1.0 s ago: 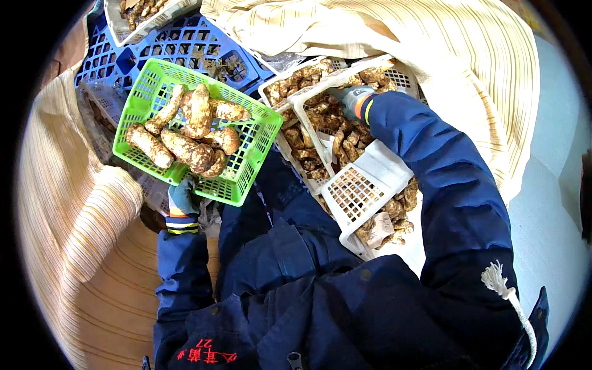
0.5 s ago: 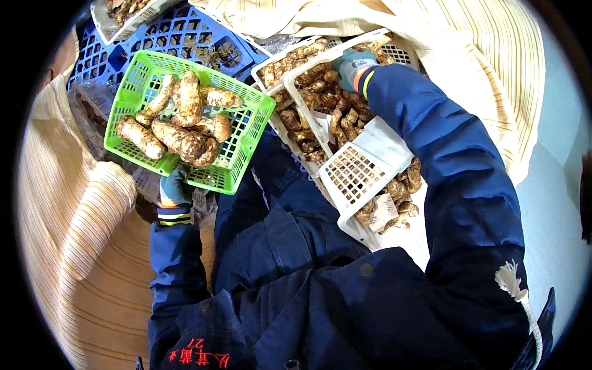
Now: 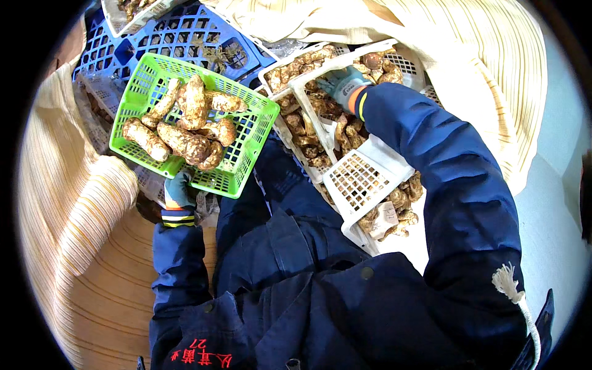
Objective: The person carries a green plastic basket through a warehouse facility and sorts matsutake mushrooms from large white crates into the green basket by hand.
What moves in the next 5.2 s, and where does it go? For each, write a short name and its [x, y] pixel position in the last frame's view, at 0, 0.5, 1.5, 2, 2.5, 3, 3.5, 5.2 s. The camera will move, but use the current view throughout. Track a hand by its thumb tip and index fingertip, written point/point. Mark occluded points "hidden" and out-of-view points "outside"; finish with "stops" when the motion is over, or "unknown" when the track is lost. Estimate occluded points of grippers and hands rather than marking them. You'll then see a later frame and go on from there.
green plastic basket: [194, 125] [194, 125] [196, 121] [199, 113] [186, 123] [192, 119] [195, 121] [190, 124]
large curved matsutake mushroom: hidden hidden [325, 96] [337, 89] [239, 108] [235, 107] [235, 109] [228, 112]
left hand: [186, 172]/[186, 159] [188, 170]/[188, 156] [190, 168]/[191, 159] [193, 166]/[193, 157] [196, 168]/[196, 167] [194, 169]/[192, 162] [191, 172]/[189, 157] [185, 171]/[184, 159]
right hand: [335, 83]/[326, 74] [342, 77]/[349, 80] [330, 110]/[330, 96] [357, 107]/[348, 95] [256, 123]/[257, 115] [379, 104]/[375, 95] [331, 118]/[322, 99] [371, 87]/[364, 85]

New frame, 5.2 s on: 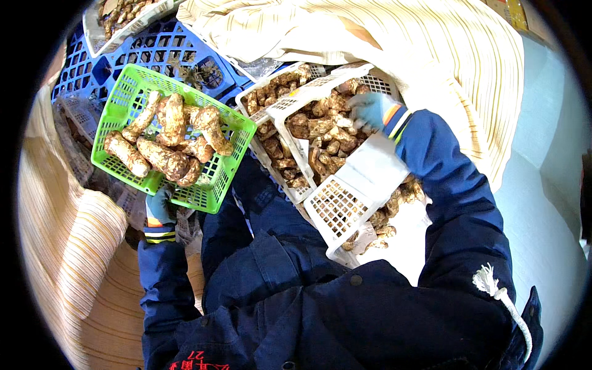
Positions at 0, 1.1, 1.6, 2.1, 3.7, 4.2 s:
green plastic basket: [173, 138] [170, 136] [169, 137] [181, 132] [280, 193] [307, 205]
large curved matsutake mushroom: [212, 129] [208, 131] [209, 135] [216, 126] [308, 193] [324, 199]
cream striped cloth cover: [426, 55] [426, 55] [426, 55] [426, 55] [468, 178] [460, 168]
left hand: [166, 187]/[165, 174] [166, 181]/[165, 172] [165, 178]/[164, 168] [163, 179]/[165, 173] [237, 261]/[246, 251] [258, 270]/[268, 253]
right hand: [354, 111]/[347, 109] [359, 126]/[356, 111] [272, 196]/[274, 184] [285, 179]/[280, 177] [463, 190]/[459, 179] [391, 252]/[388, 244]

